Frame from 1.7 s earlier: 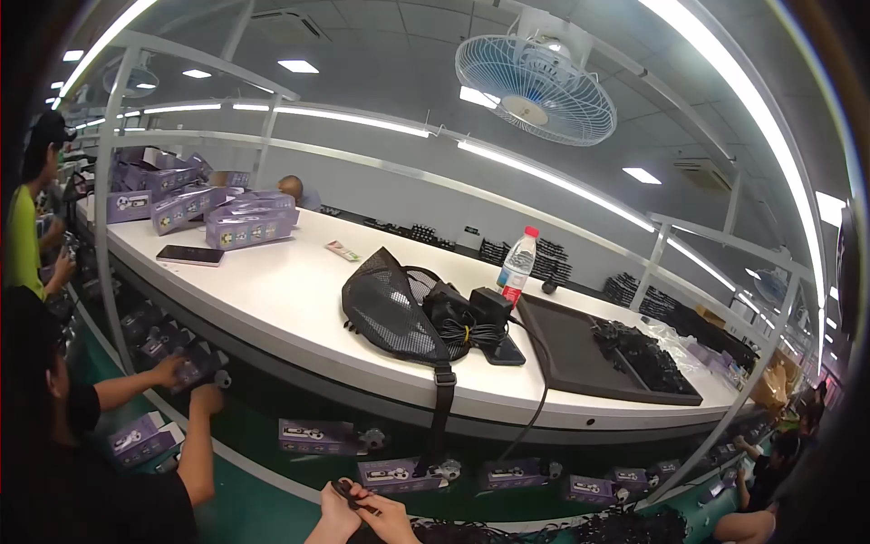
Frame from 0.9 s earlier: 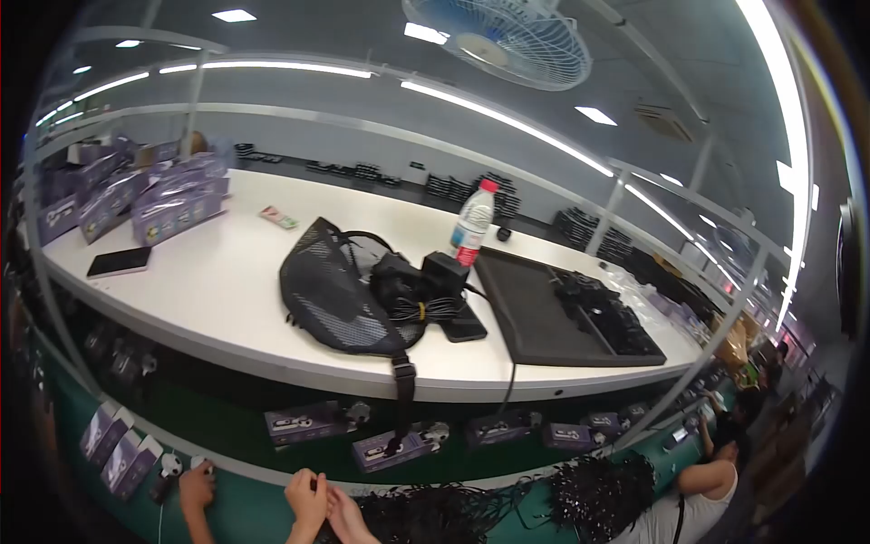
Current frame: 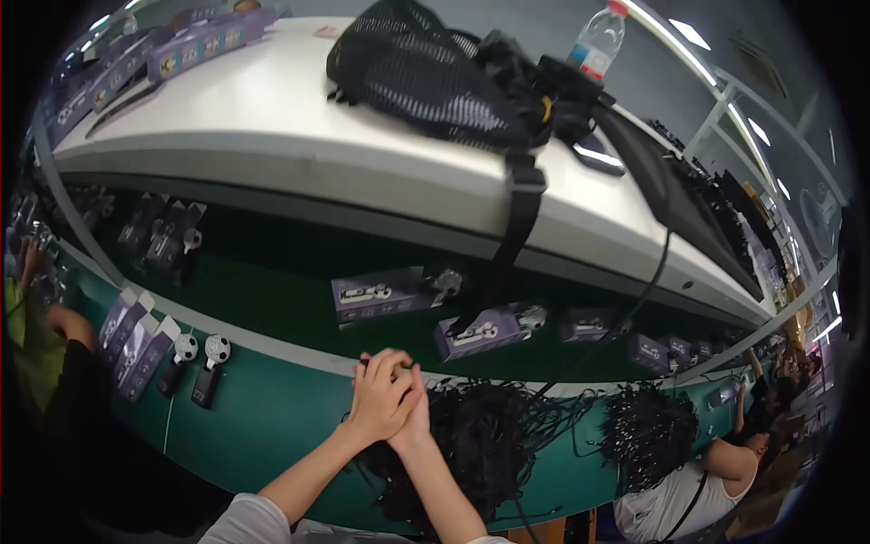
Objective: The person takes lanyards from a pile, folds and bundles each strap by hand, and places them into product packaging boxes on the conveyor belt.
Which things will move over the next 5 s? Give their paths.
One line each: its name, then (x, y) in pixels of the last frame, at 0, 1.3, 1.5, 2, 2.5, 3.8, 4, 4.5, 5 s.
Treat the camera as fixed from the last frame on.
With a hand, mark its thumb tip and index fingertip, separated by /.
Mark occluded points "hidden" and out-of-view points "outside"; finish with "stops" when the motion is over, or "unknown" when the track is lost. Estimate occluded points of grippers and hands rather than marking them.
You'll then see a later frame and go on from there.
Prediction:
black lanyard: (398, 369) (457, 325) (457, 325) (457, 325) (457, 325) (457, 325) (457, 325) (457, 325) hidden
black lanyard: hidden hidden (350, 406) (338, 400) (295, 416) (291, 398) (323, 399) (361, 317) (371, 345)
black lanyard: hidden hidden hidden hidden hidden hidden hidden (363, 446) (333, 419)
left hand: (419, 391)/(412, 376) (357, 416)/(354, 409) (346, 409)/(346, 403) (350, 397)/(356, 414) (288, 395)/(308, 401) (308, 389)/(305, 393) (340, 392)/(331, 402) (369, 322)/(372, 309) (341, 432)/(360, 417)
right hand: (415, 366)/(383, 357) (367, 416)/(368, 408) (359, 406)/(368, 406) (322, 434)/(319, 430) (318, 422)/(312, 426) (333, 450)/(336, 435) (342, 439)/(349, 437) (363, 446)/(366, 446) (333, 408)/(337, 405)

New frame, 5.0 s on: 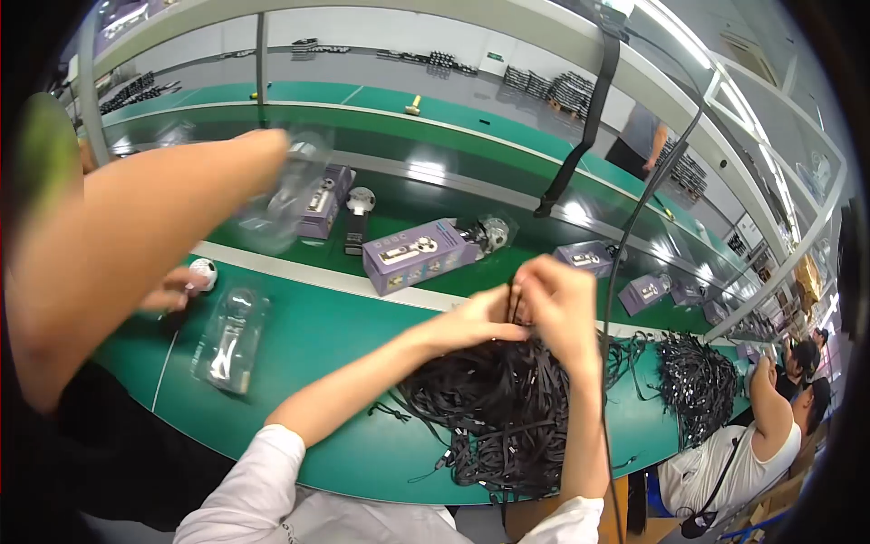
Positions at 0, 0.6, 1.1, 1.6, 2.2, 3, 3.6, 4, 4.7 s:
black lanyard: (514, 306) (519, 238) (535, 240) (530, 263) (491, 256) (412, 203) (472, 201) (465, 207) (531, 239)
left hand: (522, 324)/(535, 307) (493, 197)/(512, 219) (507, 249)/(506, 264) (555, 256)/(543, 276) (475, 287)/(474, 232) (377, 368)/(373, 365) (377, 362)/(371, 359) (377, 349)/(372, 348) (354, 181)/(360, 168)
right hand: (533, 275)/(530, 278) (572, 270)/(562, 274) (584, 244)/(574, 245) (573, 291)/(526, 266) (501, 205)/(481, 214) (392, 171)/(384, 181) (458, 151)/(464, 171) (456, 180)/(456, 189) (491, 262)/(488, 309)

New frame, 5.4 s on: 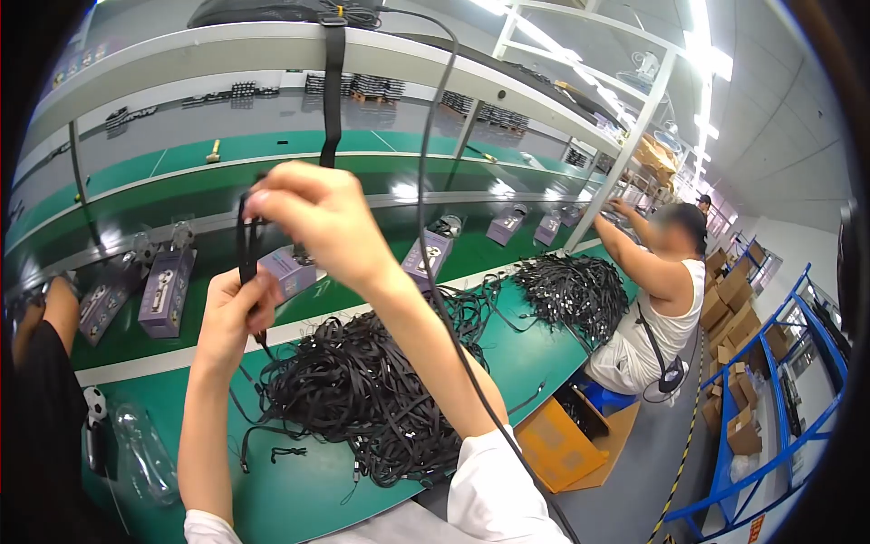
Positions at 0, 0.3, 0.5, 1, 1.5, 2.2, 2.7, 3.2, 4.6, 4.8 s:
black lanyard: (249, 252) (251, 282) (260, 278) (242, 312) (233, 261) (240, 217) (220, 233) stops
black lanyard: hidden hidden hidden hidden hidden hidden (326, 186) (312, 131) (274, 187) (263, 155)
left hand: (258, 271)/(265, 290) (239, 256)/(256, 256) (241, 275)/(264, 262) (281, 332)/(273, 272) (245, 233)/(255, 247) (240, 201)/(237, 199) (307, 207)/(297, 246) (312, 99)/(275, 124) (286, 139)/(283, 172) (275, 127)/(273, 143)
right hand: (266, 208)/(262, 216) (274, 303)/(270, 314) (252, 308)/(245, 320) (246, 316)/(249, 310) (255, 278)/(256, 271) (330, 323)/(335, 323) (356, 136)/(349, 112) (355, 205)/(333, 208) (295, 204)/(288, 190) (329, 292)/(324, 275)

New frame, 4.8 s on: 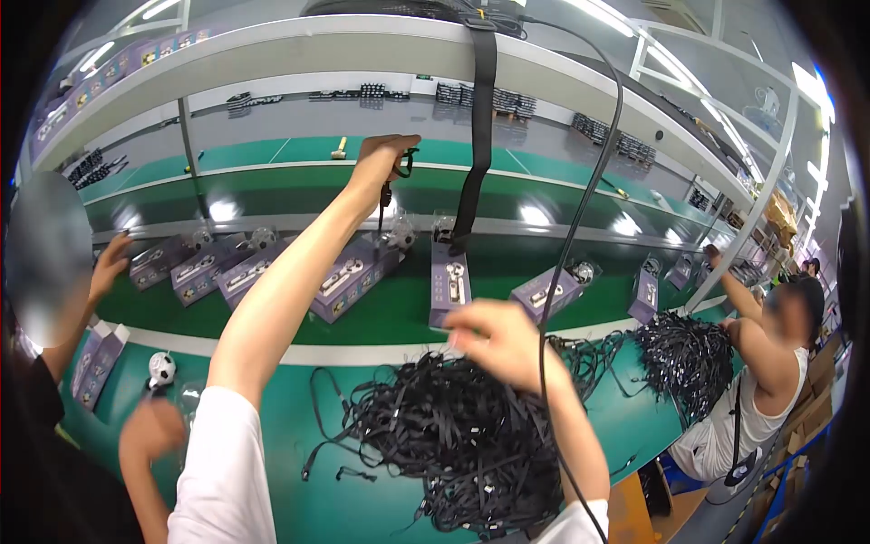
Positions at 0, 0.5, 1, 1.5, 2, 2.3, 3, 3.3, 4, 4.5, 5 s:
black lanyard: (398, 169) (414, 219) (496, 230) stops
black lanyard: hidden hidden (470, 372) (471, 182) (386, 302) (390, 249) (405, 182) (414, 230) hidden hidden hidden
black lanyard: hidden hidden hidden hidden hidden hidden hidden hidden (460, 225) (327, 262) (304, 273)
left hand: (414, 139)/(411, 156) (418, 201)/(415, 208) (429, 253)/(433, 255) (462, 136)/(432, 185) (232, 310)/(289, 194) (368, 281)/(371, 301) (411, 181)/(408, 193) (421, 228)/(414, 226) (434, 249)/(403, 294) (297, 174)/(314, 197) (316, 302)/(342, 198)
right hand: (456, 339)/(453, 318) (461, 392)/(462, 388) (474, 364)/(477, 361) (490, 255)/(488, 260) (353, 309)/(360, 309) (380, 251)/(383, 246) (445, 374)/(448, 366) (457, 394)/(464, 388) (530, 168)/(515, 175) (370, 220)/(319, 247) (312, 266)/(323, 281)

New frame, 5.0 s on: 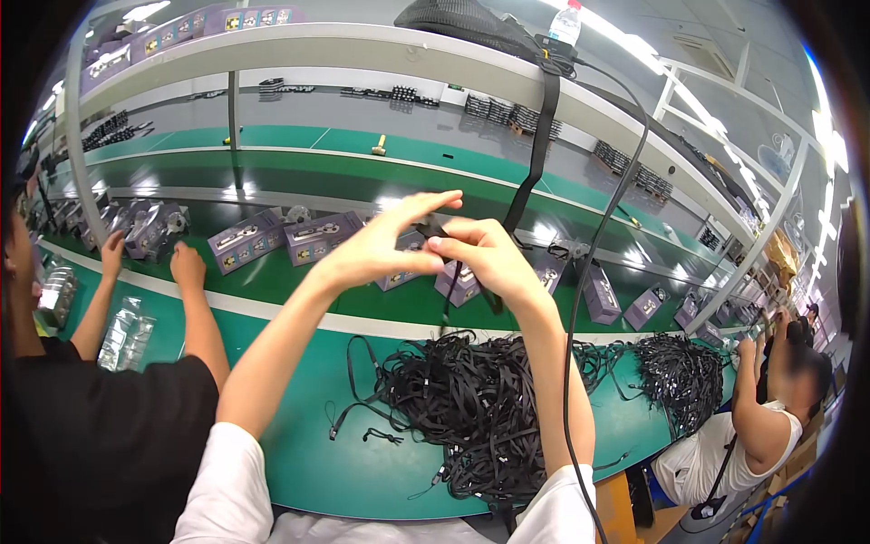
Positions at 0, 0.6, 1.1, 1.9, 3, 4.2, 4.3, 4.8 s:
black lanyard: (438, 242) (449, 231) (468, 212) (550, 229) stops
black lanyard: hidden hidden hidden (535, 249) (398, 213) (445, 213) (452, 223) (452, 223)
left hand: (439, 265)/(458, 196) (428, 211)/(438, 213) (475, 181)/(470, 194) (512, 280)/(509, 310) (442, 226)/(432, 229) (417, 233)/(403, 226) (421, 221)/(411, 218) (486, 294)/(493, 301)
right hand: (433, 240)/(433, 253) (453, 258)/(445, 257) (479, 374)/(485, 368) (558, 208)/(550, 210) (503, 269)/(491, 246) (470, 380)/(470, 370) (473, 376)/(474, 365) (491, 311)/(491, 314)

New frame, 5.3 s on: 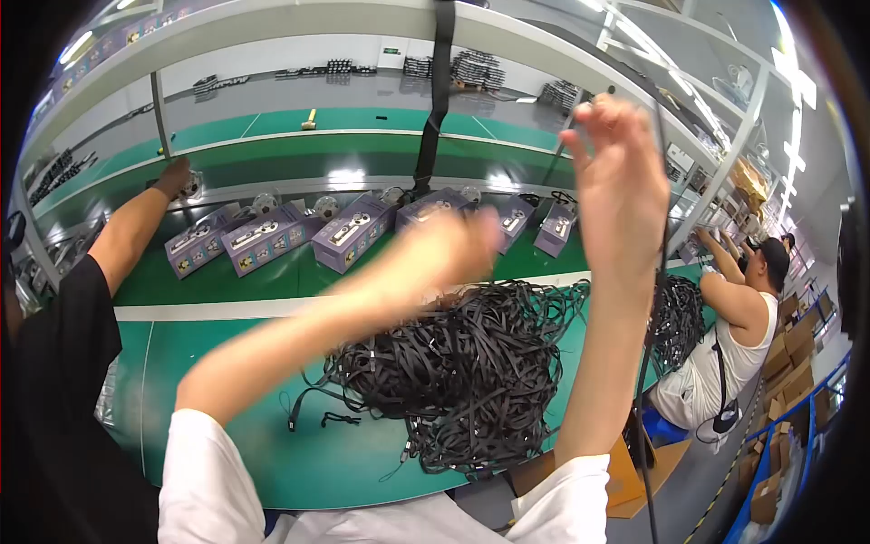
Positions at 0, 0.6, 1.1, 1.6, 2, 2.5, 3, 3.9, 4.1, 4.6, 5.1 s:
black lanyard: (530, 190) (377, 212) (351, 157) (265, 250) (242, 292) (241, 293) (216, 293) (192, 294) (188, 293) (180, 295) (162, 295)
left hand: (496, 223)/(466, 281) (293, 189)/(309, 155) (342, 132)/(376, 136) (257, 210)/(257, 241) (229, 254)/(232, 286) (231, 252)/(229, 289) (212, 256)/(206, 291) (191, 262)/(185, 293) (188, 262)/(183, 291) (180, 266)/(175, 294) (164, 267)/(159, 296)
right hand: (613, 132)/(590, 133) (385, 190)/(383, 197) (389, 176)/(387, 177) (482, 192)/(479, 185) (472, 186)/(471, 185) (466, 179)/(467, 178) (453, 184)/(450, 183) (455, 168)/(457, 165) (455, 186)/(455, 180) (428, 185)/(437, 178) (457, 160)/(464, 165)

